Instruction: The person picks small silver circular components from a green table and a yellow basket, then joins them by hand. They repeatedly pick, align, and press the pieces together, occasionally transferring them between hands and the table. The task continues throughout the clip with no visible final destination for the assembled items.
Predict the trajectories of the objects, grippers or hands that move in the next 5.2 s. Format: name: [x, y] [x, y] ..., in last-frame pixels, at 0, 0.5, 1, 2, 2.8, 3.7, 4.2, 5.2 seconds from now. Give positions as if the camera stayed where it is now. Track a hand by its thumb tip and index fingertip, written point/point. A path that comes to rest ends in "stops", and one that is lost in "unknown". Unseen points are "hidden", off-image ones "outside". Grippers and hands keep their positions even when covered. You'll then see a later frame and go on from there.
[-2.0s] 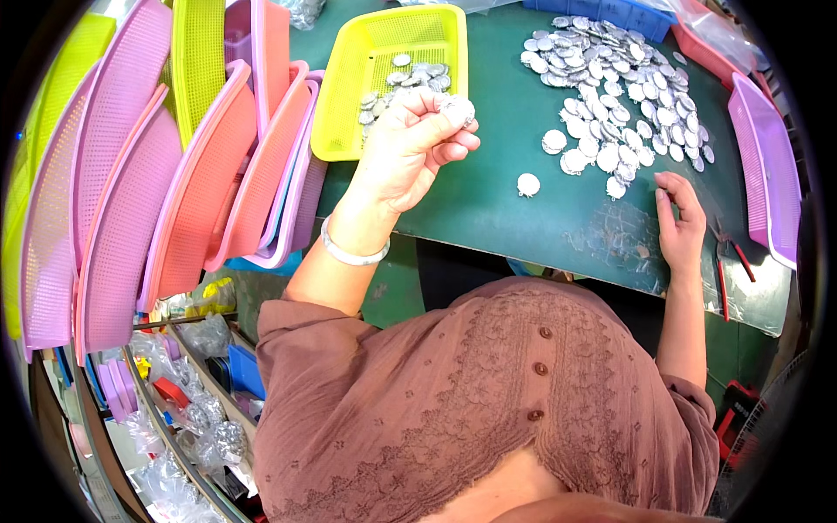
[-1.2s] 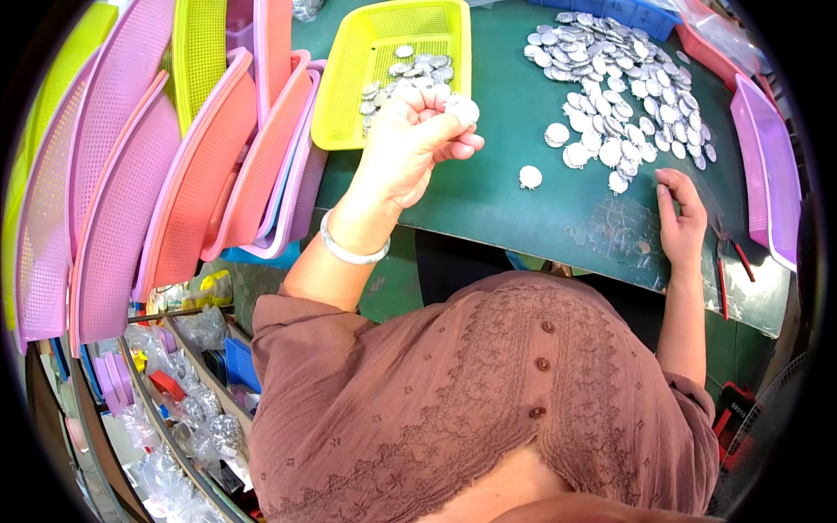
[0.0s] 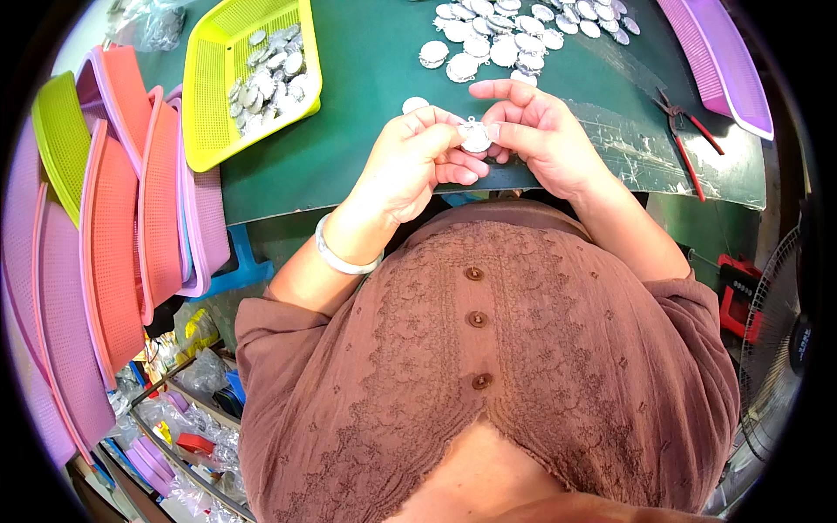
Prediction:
round silver pendant: [473, 136] [472, 138] [308, 100] hidden hidden hidden hidden hidden
round silver pendant: [415, 106] [415, 106] [415, 106] [415, 106] [415, 106] [442, 119] [479, 119] [436, 118]
round silver pendant: [523, 78] [523, 78] [523, 78] [523, 78] [523, 78] [523, 78] [506, 80] [474, 85]
left hand: [463, 128]/[470, 127] [459, 128]/[467, 131] [294, 90]/[302, 84] [304, 75]/[295, 55] [288, 90]/[274, 43] [443, 131]/[435, 106] [466, 120]/[471, 109] [415, 102]/[453, 93]
right hand: [492, 127]/[475, 97] [487, 128]/[471, 100] [486, 155]/[471, 127] [494, 161]/[474, 130] [496, 162]/[474, 131] [489, 144]/[473, 105] [493, 126]/[492, 82] [489, 98]/[465, 65]

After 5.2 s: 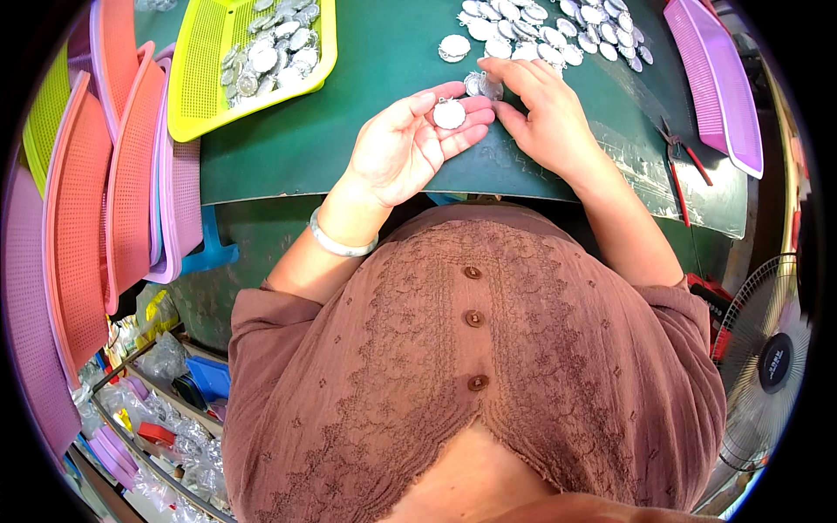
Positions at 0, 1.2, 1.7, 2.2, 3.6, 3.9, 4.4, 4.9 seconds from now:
round silver pendant: [449, 114] [441, 117] [443, 120] [447, 125] [467, 131] [468, 123] [469, 110] [471, 97]
round silver pendant: [490, 86] [481, 116] [481, 117] [488, 127] [535, 135] hidden hidden hidden
round silver pendant: [473, 84] [473, 84] [473, 84] [473, 84] [510, 113] [523, 115] [562, 137] hidden
round silver pendant: [454, 46] [454, 46] [454, 46] [454, 46] [454, 46] [454, 46] [461, 57] [521, 103]
left hand: [430, 93]/[468, 90] [468, 109]/[465, 107] [479, 115]/[471, 105] [485, 124]/[476, 115] [488, 99]/[492, 116] [490, 96]/[486, 105] [463, 74]/[451, 50] [505, 121]/[510, 84]
right hand: [504, 101]/[487, 65] [504, 107]/[493, 64] [505, 112]/[492, 80] [511, 120]/[493, 90] [526, 108]/[514, 83] [533, 108]/[520, 82] [550, 102]/[540, 96] [533, 110]/[526, 86]

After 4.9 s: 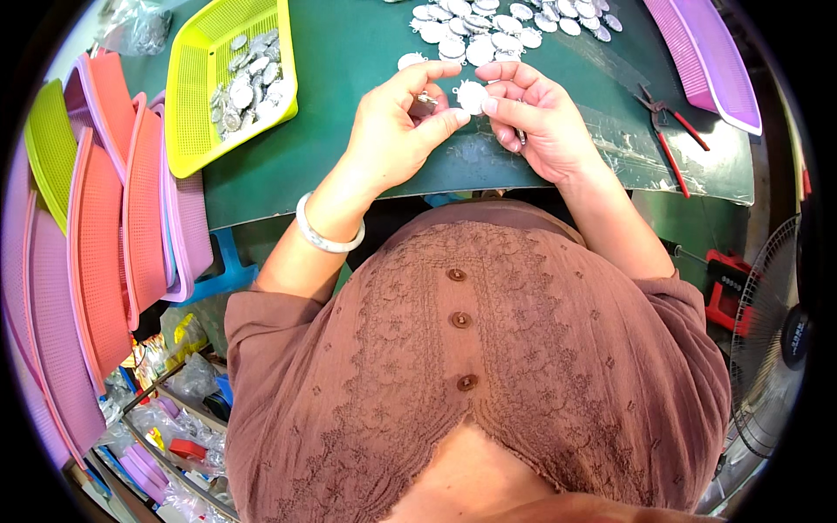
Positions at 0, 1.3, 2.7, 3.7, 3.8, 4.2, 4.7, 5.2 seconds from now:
round silver pendant: [472, 97] [458, 105] [516, 134] hidden hidden hidden hidden hidden
round silver pendant: [412, 63] [412, 63] [443, 84] [416, 56] [416, 56] hidden hidden hidden
round silver pendant: hidden hidden hidden [453, 46] [450, 50] [443, 57] [450, 91] [453, 113]
left hand: [464, 117]/[464, 80] [450, 106]/[458, 87] [429, 78]/[438, 87] [449, 57]/[441, 48] [453, 56]/[440, 43] [450, 68]/[428, 49] [456, 100]/[432, 84] [459, 124]/[440, 100]
right hand: [489, 101]/[482, 79] [483, 122]/[484, 75] [490, 100]/[480, 90] [503, 101]/[492, 86] stops

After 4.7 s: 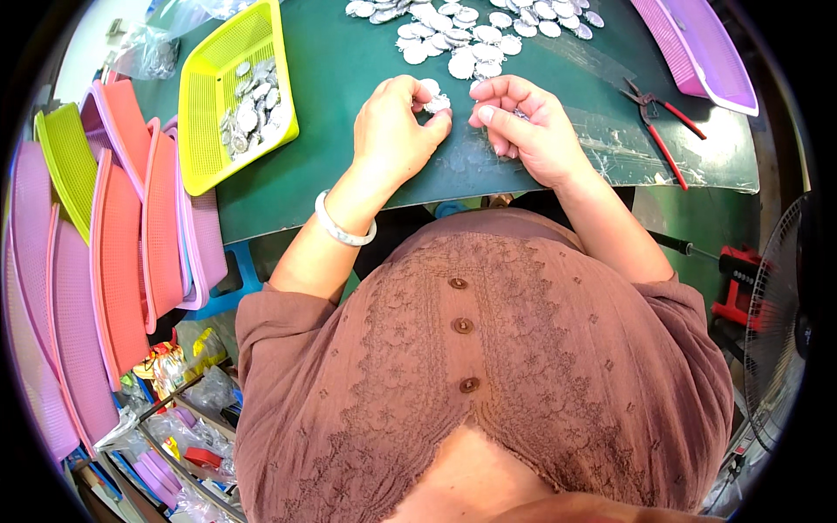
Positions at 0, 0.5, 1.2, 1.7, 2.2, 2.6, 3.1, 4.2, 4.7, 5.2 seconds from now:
round silver pendant: hidden hidden [432, 151] [440, 154] [429, 141] [419, 130] [446, 152] hidden [437, 101] [546, 36]
round silver pendant: [437, 105] [441, 126] [454, 126] [464, 127] [514, 118] hidden hidden hidden hidden hidden
round silver pendant: [428, 88] [428, 88] [428, 88] [428, 88] [429, 93] [440, 104] [460, 122] [466, 117] [516, 93] hidden
left hand: [443, 113]/[420, 100] [448, 136]/[429, 114] [442, 123]/[451, 117] [450, 123]/[457, 120] [425, 103]/[418, 76] [421, 91]/[452, 112] [432, 103]/[475, 126] [463, 121]/[452, 125] [413, 65]/[451, 70] outside/[564, 12]
right hand: [484, 113]/[475, 97] [480, 114]/[473, 100] [474, 122]/[468, 102] [482, 118]/[471, 96] [515, 99]/[505, 92] [493, 110]/[484, 95] [482, 115]/[473, 91] [489, 111]/[478, 96] [529, 82]/[515, 79] [516, 100]/[513, 96]

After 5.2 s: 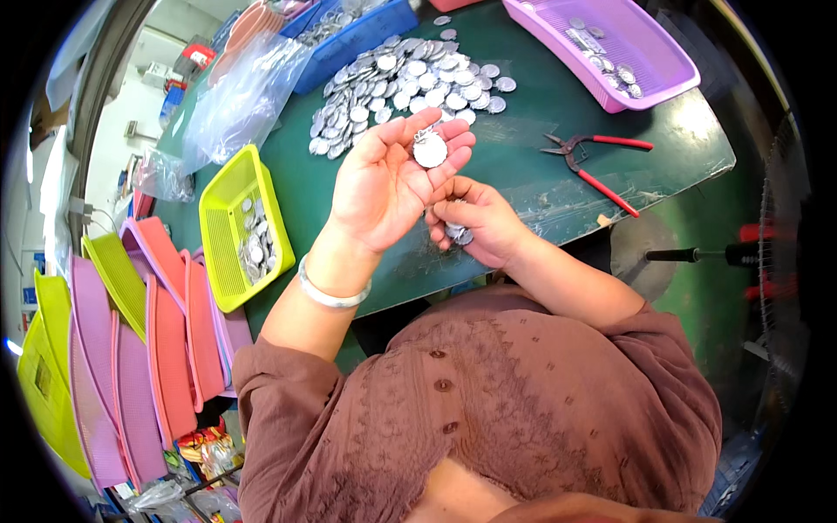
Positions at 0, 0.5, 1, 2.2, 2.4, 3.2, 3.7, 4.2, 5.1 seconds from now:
pile of silver pendants: [405, 86] [405, 86] [405, 86] [393, 117] [395, 111] [383, 175] [359, 200] [353, 207] [353, 207]
left hand: [397, 118]/[445, 114] outside [403, 164]/[439, 168] [341, 183]/[330, 164] [349, 122]/[329, 105] [367, 189]/[361, 163] [393, 247]/[381, 238] [397, 250]/[395, 234] [376, 242]/[395, 221]
right hand: [437, 207]/[436, 202] [434, 213]/[431, 206] [432, 199]/[431, 191] [457, 90]/[456, 53] [441, 74]/[447, 42] [401, 174]/[382, 141] [411, 227]/[393, 209] [404, 238]/[394, 212] [404, 246]/[386, 217]

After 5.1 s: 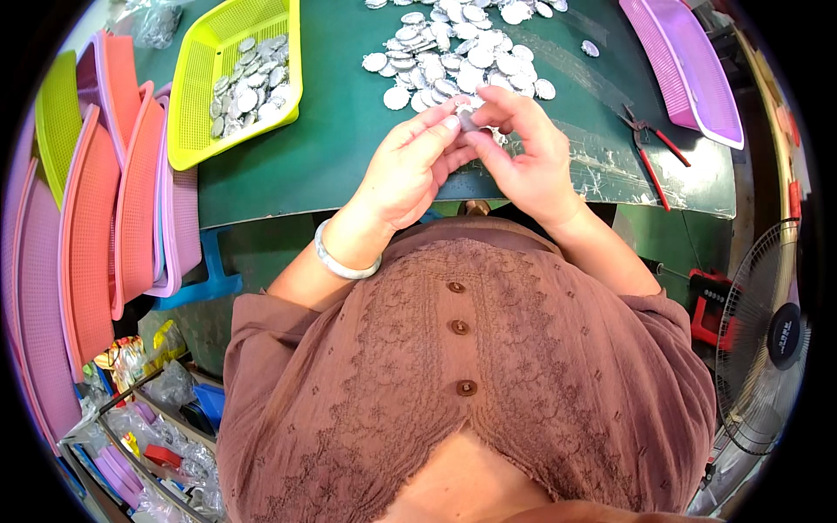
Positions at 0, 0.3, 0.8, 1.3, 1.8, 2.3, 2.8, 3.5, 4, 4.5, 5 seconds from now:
round silver pendant: [467, 120] [453, 121] [440, 124] [426, 150] [437, 161] [448, 167] [449, 169] hidden hidden hidden [452, 156]
round silver pendant: hidden hidden [485, 127] [486, 123] [494, 120] [484, 134] [482, 134] [543, 144] [541, 143] stops
left hand: [448, 116]/[470, 104] [432, 113]/[463, 106] [422, 111]/[452, 111] [434, 135]/[445, 125] [457, 134]/[462, 128] [471, 134]/[475, 138] [472, 137]/[476, 143] [473, 146]/[470, 128] [469, 119]/[473, 129] [468, 126]/[471, 126] [467, 121]/[481, 116]
right hand: [479, 134]/[484, 92] [496, 131]/[499, 93] [496, 139]/[496, 99] [490, 136]/[496, 93] [509, 114]/[506, 83] [500, 114]/[490, 93] [497, 118]/[486, 96] [530, 114]/[512, 96] [497, 133]/[489, 103] [496, 131]/[490, 101] [494, 135]/[502, 95]

